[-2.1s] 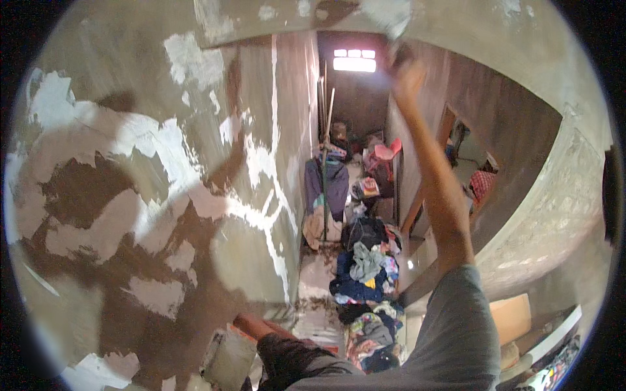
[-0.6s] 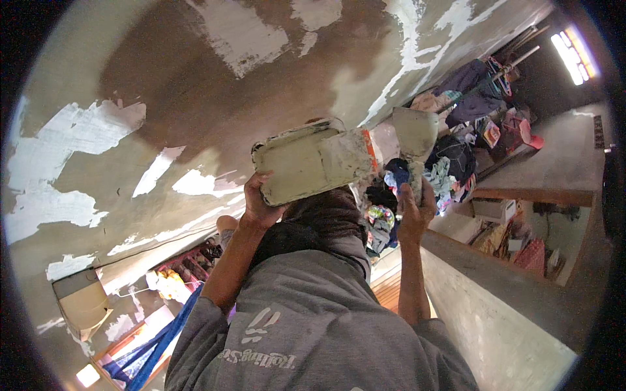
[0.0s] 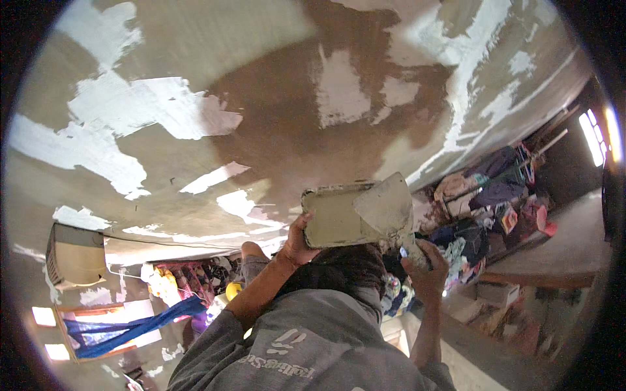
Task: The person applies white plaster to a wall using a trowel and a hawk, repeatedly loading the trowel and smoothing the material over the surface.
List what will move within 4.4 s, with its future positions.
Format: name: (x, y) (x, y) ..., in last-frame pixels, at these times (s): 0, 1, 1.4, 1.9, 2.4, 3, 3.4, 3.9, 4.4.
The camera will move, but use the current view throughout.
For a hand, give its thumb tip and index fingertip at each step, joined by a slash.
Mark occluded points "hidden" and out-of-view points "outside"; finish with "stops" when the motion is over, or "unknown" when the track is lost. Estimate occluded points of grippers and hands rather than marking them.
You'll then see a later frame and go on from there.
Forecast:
rectangular plaster tray: (342, 214) (316, 212) (303, 222) (310, 221) (316, 224) (324, 232) (327, 231) (332, 229) (334, 223)
putty knife with teal handle: (393, 216) (361, 212) (341, 223) (345, 219) (353, 218) (347, 221) (343, 219) (331, 215) (329, 217)
left hand: (310, 212)/(329, 206) (308, 241)/(282, 213) (297, 244)/(276, 207) (273, 220)/(287, 210) (279, 223)/(292, 210) (299, 238)/(295, 214) (289, 215)/(309, 213) (317, 245)/(304, 207) (316, 240)/(294, 207)
right hand: (400, 260)/(417, 243) (379, 259)/(392, 236) (374, 252)/(378, 230) (378, 230)/(379, 212) (383, 218)/(381, 204) (378, 218)/(371, 205) (372, 214)/(365, 200) (356, 210)/(348, 198) (353, 221)/(351, 206)

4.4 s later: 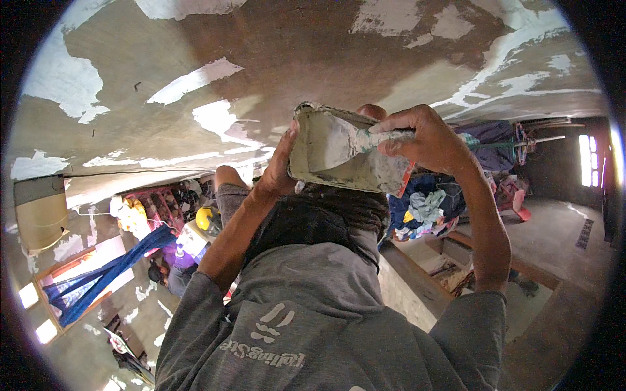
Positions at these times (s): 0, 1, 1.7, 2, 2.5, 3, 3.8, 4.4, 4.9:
rectangular plaster tray: (341, 150) (332, 135) (337, 132) (338, 128) (340, 125) (340, 124) (347, 128) (348, 131) (354, 112)
putty knife with teal handle: (350, 141) (351, 151) (339, 146) (334, 144) (335, 140) (339, 132) (346, 138) (350, 139) (369, 124)
left hand: (315, 167)/(294, 123) (273, 129)/(304, 113) (329, 168)/(297, 121) (307, 144)/(314, 125) (284, 130)/(320, 118) (286, 128)/(321, 117) (291, 132)/(326, 123) (292, 128)/(330, 122) (300, 104)/(340, 104)
right hand: (383, 151)/(380, 133) (387, 185)/(391, 168) (359, 187)/(365, 176) (348, 185)/(356, 173) (348, 182)/(354, 171) (352, 181)/(359, 170) (353, 187)/(351, 188) (355, 185)/(353, 186) (373, 175)/(367, 178)

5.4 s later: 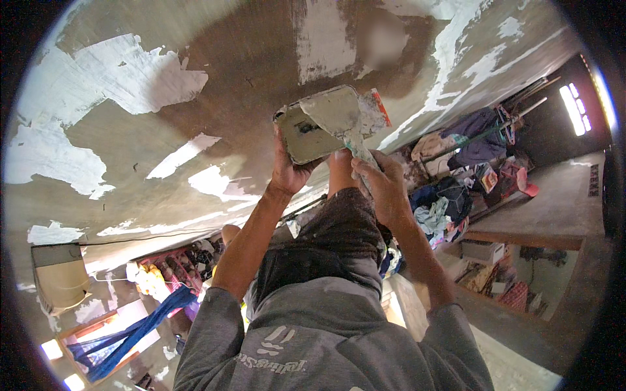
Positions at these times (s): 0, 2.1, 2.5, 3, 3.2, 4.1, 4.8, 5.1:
rectangular plaster tray: (322, 125) (317, 115) (316, 115) (319, 111) (321, 111) (330, 116) (331, 110) (325, 112)
putty knife with teal handle: (341, 122) (337, 106) (339, 100) (336, 69) (337, 58) (366, 99) (375, 52) (381, 73)
left hand: (274, 127)/(306, 118) (274, 115)/(303, 106) (274, 115)/(302, 104) (275, 112)/(304, 101) (274, 112)/(303, 101) (289, 114)/(314, 107) (286, 114)/(311, 105) (282, 116)/(309, 107)
right hand: (356, 161)/(353, 164) (350, 141)/(347, 123) (360, 130)/(356, 119) (370, 96)/(372, 75) (373, 81)/(375, 59) (389, 139)/(386, 119) (405, 102)/(404, 77) (404, 119)/(397, 99)

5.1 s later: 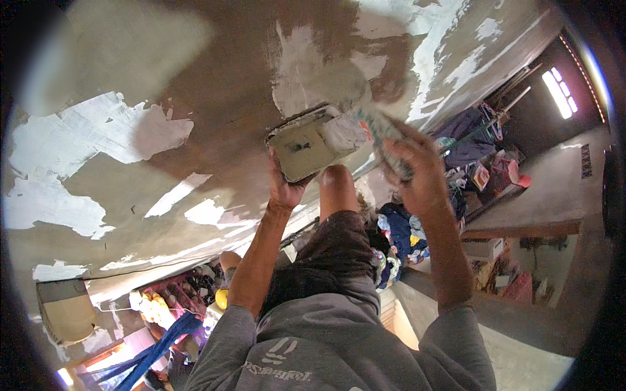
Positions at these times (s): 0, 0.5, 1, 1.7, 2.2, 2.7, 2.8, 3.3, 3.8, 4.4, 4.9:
rectangular plaster tray: (310, 142) (303, 150) (302, 148) (298, 151) (298, 155) (294, 151) (293, 150) (298, 154) (304, 152) (305, 148) (301, 156)
putty knife with teal handle: (359, 106) (317, 132) (314, 105) (315, 120) (304, 141) (295, 104) (297, 83) (330, 130) (326, 130) (332, 73) (323, 137)
left hand: (269, 150)/(294, 137) (263, 155)/(289, 143) (259, 156)/(286, 141) (258, 157)/(284, 143) (257, 162)/(283, 150) (251, 157)/(279, 143) (250, 158)/(277, 143) (255, 160)/(283, 148) (263, 157)/(290, 146) (261, 155)/(288, 143) (257, 160)/(284, 149)
right hand: (384, 151)/(377, 129) (342, 160)/(335, 147) (342, 154)/(340, 124) (352, 170)/(349, 142) (321, 171)/(314, 155) (335, 134)/(323, 127) (346, 119)/(331, 112) (361, 178)/(355, 149) (352, 154)/(342, 143) (380, 109)/(366, 90) (349, 179)/(345, 151)

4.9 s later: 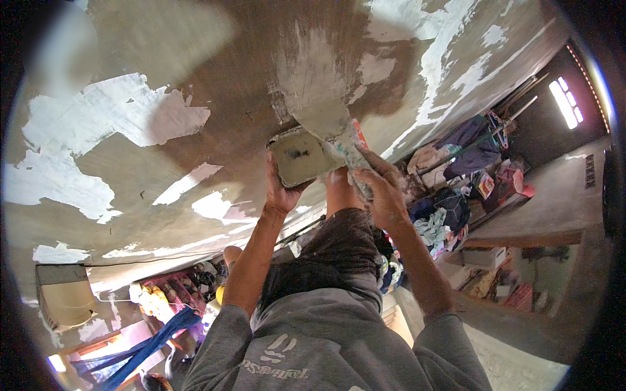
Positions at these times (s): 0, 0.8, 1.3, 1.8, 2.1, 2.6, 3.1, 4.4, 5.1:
rectangular plaster tray: (310, 152) (304, 153) (306, 149) (317, 154) (324, 151) (327, 144) (327, 146) (327, 144) (322, 150)
putty knife with teal handle: (334, 132) (314, 109) (364, 46) (362, 129) (362, 114) (366, 70) (368, 125) (367, 92) (346, 130)
left hand: (267, 154)/(294, 145) (264, 156)/(291, 145) (261, 155)/(289, 142) (276, 156)/(302, 148) (285, 151)/(310, 144) (289, 145)/(312, 137) (288, 145)/(313, 138) (287, 144)/(312, 136) (281, 149)/(307, 142)
right hand: (357, 172)/(354, 147) (338, 149)/(332, 125) (410, 114)/(390, 79) (379, 164)/(373, 153) (379, 137)/(373, 128) (388, 43)/(378, 53) (384, 156)/(379, 146) (384, 121)/(382, 125) (363, 161)/(358, 154)

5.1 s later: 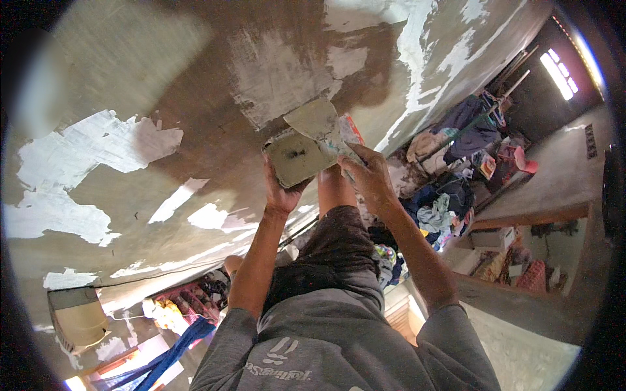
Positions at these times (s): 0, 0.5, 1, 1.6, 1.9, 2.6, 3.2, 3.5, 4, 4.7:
rectangular plaster tray: (305, 152) (304, 155) (303, 152) (296, 160) (293, 159) (287, 155) (285, 155) (286, 173) (280, 171) (278, 170)
putty knife with teal handle: (322, 129) (313, 121) (302, 74) (295, 142) (291, 139) (267, 112) (308, 117) (287, 153) (279, 135) (299, 152)
left hand: (264, 156)/(290, 145) (265, 160)/(292, 148) (262, 160)/(288, 146) (256, 169)/(282, 155) (253, 169)/(279, 155) (248, 162)/(275, 147) (244, 167)/(271, 152) (247, 179)/(271, 166) (242, 177)/(269, 162) (239, 181)/(265, 166)
right hand: (343, 159)/(338, 151) (330, 147)/(324, 143) (327, 107)/(325, 101) (313, 173)/(312, 165) (304, 170)/(305, 163) (288, 145)/(291, 145) (322, 151)/(322, 133) (306, 183)/(304, 169) (297, 169)/(296, 157) (330, 190)/(328, 166)

